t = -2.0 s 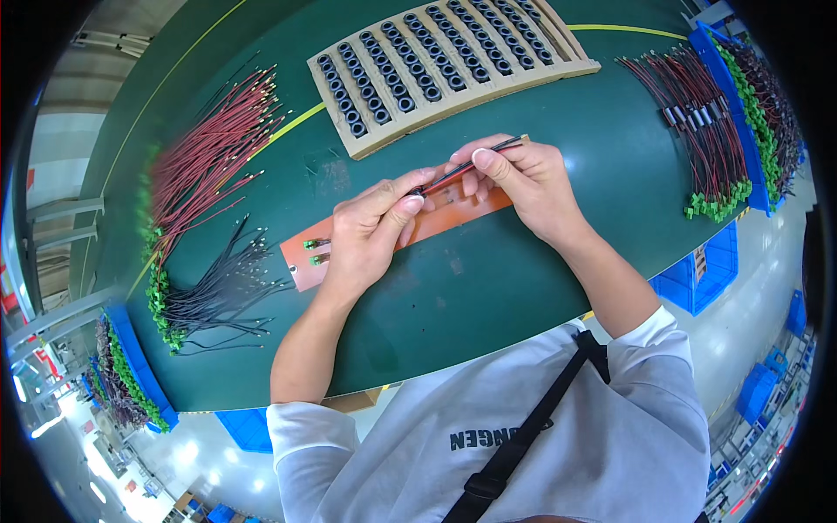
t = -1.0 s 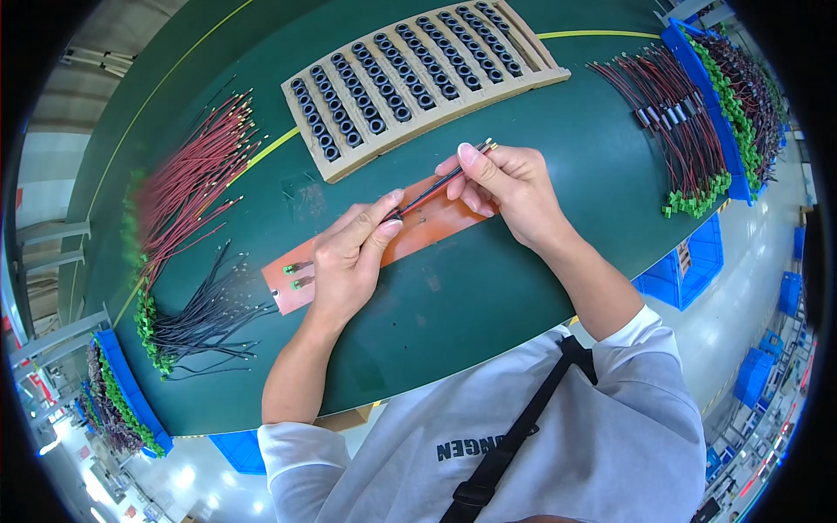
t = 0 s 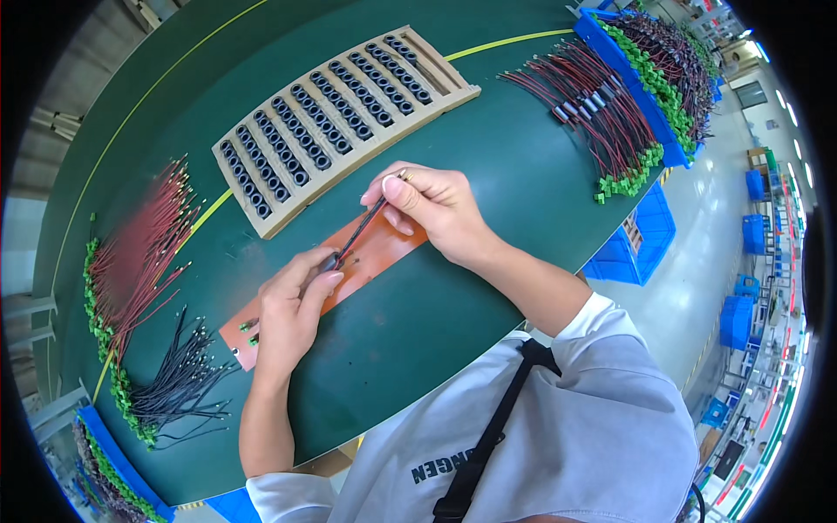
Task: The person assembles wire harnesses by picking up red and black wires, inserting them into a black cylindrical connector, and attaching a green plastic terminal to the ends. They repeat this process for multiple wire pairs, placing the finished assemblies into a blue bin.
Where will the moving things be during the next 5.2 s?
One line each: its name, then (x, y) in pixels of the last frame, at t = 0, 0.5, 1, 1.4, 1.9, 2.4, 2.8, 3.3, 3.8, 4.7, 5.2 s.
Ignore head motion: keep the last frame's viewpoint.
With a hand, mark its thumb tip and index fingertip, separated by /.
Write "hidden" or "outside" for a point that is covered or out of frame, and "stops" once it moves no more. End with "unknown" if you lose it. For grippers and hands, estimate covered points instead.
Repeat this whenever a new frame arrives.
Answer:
red and black wire harness with black cylinder and green terminals: (332, 261) (339, 260) (321, 273) (549, 98) (630, 80) (633, 92) hidden hidden hidden hidden hidden
red and black wire pair with green terminals: hidden hidden hidden hidden hidden hidden hidden hidden hidden (117, 386) (45, 391)
left hand: (334, 275)/(330, 253) (341, 271)/(338, 251) (317, 284)/(285, 241) (378, 316)/(373, 299) (389, 303)/(398, 292) (395, 307)/(403, 296) (393, 305)/(400, 294) (216, 316)/(214, 300) (143, 345)/(141, 336) (123, 380)/(120, 377) unknown
right hand: (385, 181)/(369, 204) (398, 172)/(378, 201) (342, 272)/(319, 263) (578, 84)/(533, 83) (632, 81)/(630, 72) (648, 105)/(641, 93) (515, 66)/(513, 55) (442, 39)/(449, 35) (434, 43)/(443, 41) stops

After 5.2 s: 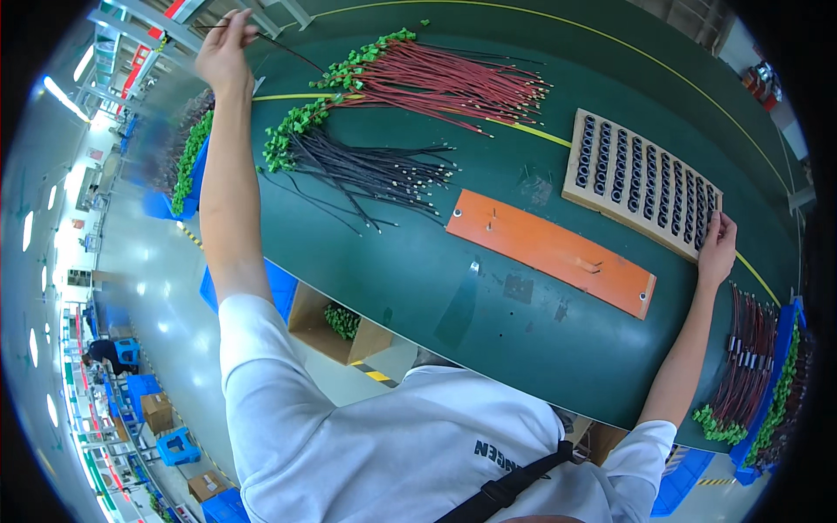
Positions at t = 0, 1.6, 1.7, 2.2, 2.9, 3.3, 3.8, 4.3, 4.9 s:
red and black wire pair with green terminals: (255, 34) (535, 226) (535, 227) (530, 236) (623, 251) (622, 260) (596, 247) (586, 252) (584, 251)
black cylindrical connector: hidden (654, 248) (654, 248) (618, 255) (608, 248) (586, 246) (570, 234) (558, 240) (560, 240)
left hand: (236, 15)/(240, 9) (602, 246)/(603, 239) (601, 247)/(603, 240) (601, 260)/(602, 255) (590, 239)/(586, 239) (552, 246)/(562, 233) (475, 209)/(487, 197) (476, 212)/(485, 202) (468, 235)/(477, 219)
right hand: (716, 213)/(719, 214) (667, 258)/(662, 236) (665, 257)/(661, 235) (638, 255)/(622, 232) (639, 249)/(622, 224) (612, 241)/(583, 224) (592, 229)/(564, 216) (578, 236)/(553, 228) (578, 234)/(554, 227)

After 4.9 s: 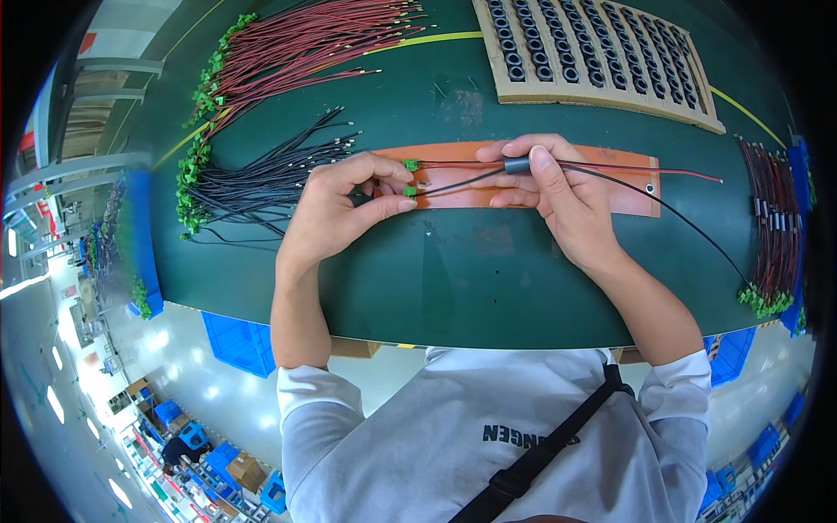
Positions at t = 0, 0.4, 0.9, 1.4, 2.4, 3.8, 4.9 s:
red and black wire pair with green terminals: (556, 163) (552, 159) (548, 158) (514, 158) (464, 143) (477, 156) (533, 166)
black cylindrical connector: (518, 165) (517, 160) (514, 161) (502, 183) (502, 179) (494, 173) (519, 166)
left hand: (404, 204)/(404, 180) (406, 191)/(408, 171) (417, 187)/(414, 156) (448, 203)/(487, 178) (437, 180)/(429, 166) (489, 198)/(486, 178) (561, 169)/(564, 172)
right hand: (539, 149)/(504, 149) (538, 150)/(507, 143) (532, 152)/(501, 146) (490, 180)/(484, 158) (506, 146)/(491, 171) (517, 154)/(493, 151) (600, 155)/(590, 149)

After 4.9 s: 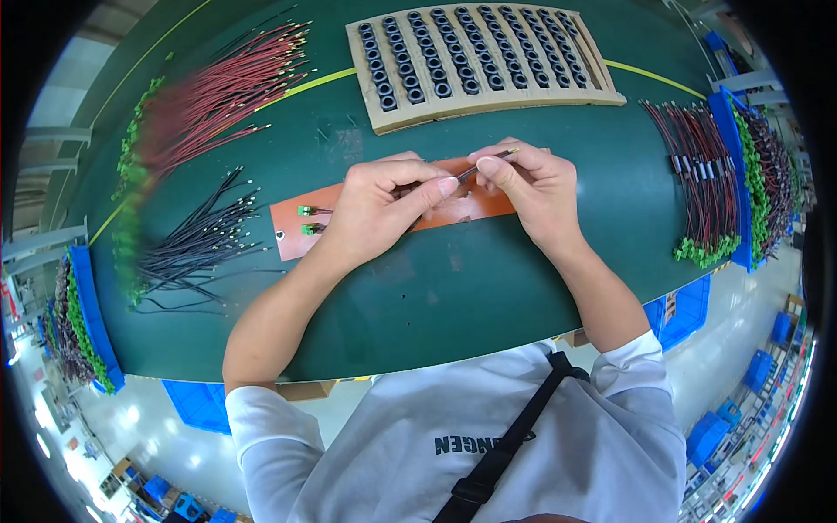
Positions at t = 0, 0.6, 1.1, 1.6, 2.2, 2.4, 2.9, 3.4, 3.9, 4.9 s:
red and black wire pair with green terminals: (416, 188) (414, 188) (415, 195) (411, 194) (408, 207) (408, 206) (427, 201) (412, 204) (418, 192) (432, 190)
black cylindrical connector: (403, 192) (399, 194) (405, 198) (401, 194) (410, 206) (410, 205) (420, 205) (410, 205) (420, 191) (448, 189)
left hand: (444, 185)/(450, 186) (442, 186)/(449, 192) (447, 194)/(450, 203) (438, 179)/(447, 189) (397, 223)/(398, 208) (391, 218)/(403, 199) (416, 205)/(424, 195) (406, 213)/(403, 200) (417, 202)/(418, 194) (448, 197)/(451, 159)
right hand: (479, 161)/(471, 157) (472, 159)/(471, 177) (483, 152)/(467, 170) (477, 158)/(480, 174) (487, 166)/(494, 170) (486, 165)/(492, 168) (482, 166)/(490, 172) (478, 169)/(493, 175) (488, 171)/(502, 176) (524, 154)/(532, 166)

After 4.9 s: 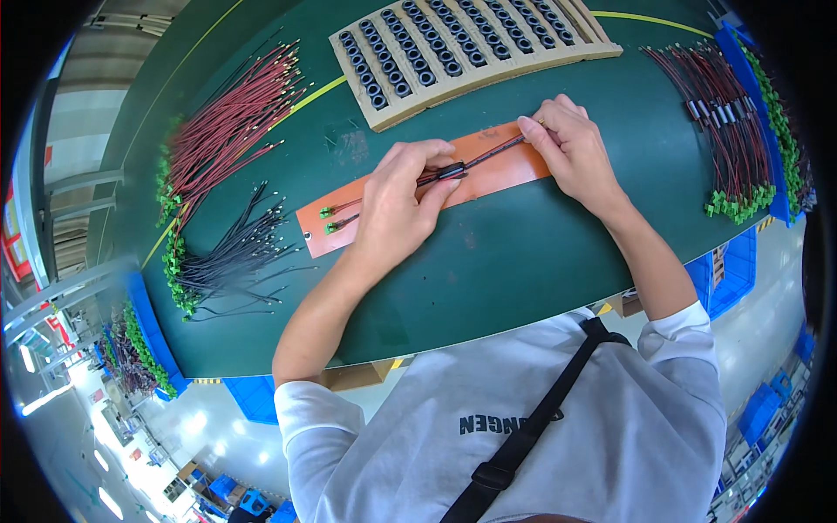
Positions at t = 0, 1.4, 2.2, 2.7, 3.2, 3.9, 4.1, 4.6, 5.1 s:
black cylindrical connector: (451, 171) (445, 177) (448, 173) (444, 179) (441, 181) (438, 167) (441, 167) (431, 168) (441, 168)
left hand: (454, 179)/(448, 143) (514, 145)/(508, 157) (448, 186)/(449, 163) (452, 195)/(453, 171) (446, 195)/(453, 173) (444, 178)/(432, 173) (445, 180)/(428, 185) (431, 181)/(416, 189) (430, 173)/(426, 143)
right hand: (523, 125)/(536, 135) (514, 129)/(539, 141) (518, 125)/(539, 129) (520, 129)/(543, 136) (515, 126)/(528, 128) (509, 132)/(508, 137) (512, 131)/(508, 138) (513, 122)/(502, 121) (506, 114)/(498, 110)

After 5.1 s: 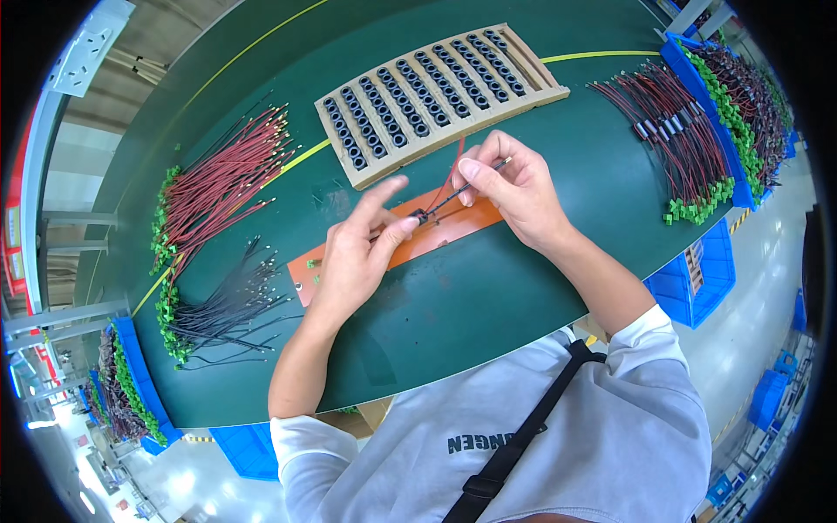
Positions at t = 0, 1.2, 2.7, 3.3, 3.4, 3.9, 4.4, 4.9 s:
red and black wire pair with green terminals: (416, 218) (319, 196) (699, 115) hidden hidden hidden hidden hidden
black cylindrical connector: (416, 218) (319, 196) (700, 112) hidden hidden hidden hidden hidden
left hand: (407, 224)/(402, 198) (329, 203)/(326, 178) (459, 263)/(463, 253) (385, 308)/(389, 296) (318, 328)/(321, 311) (233, 367)/(232, 350) (242, 365)/(237, 351) (155, 364)/(149, 354)
right hand: (467, 165)/(460, 163) (473, 163)/(448, 159) (709, 126)/(713, 125) (514, 41)/(521, 36) (511, 41)/(516, 35) (515, 37)/(521, 32) (526, 30)/(533, 27) (524, 35)/(531, 33)

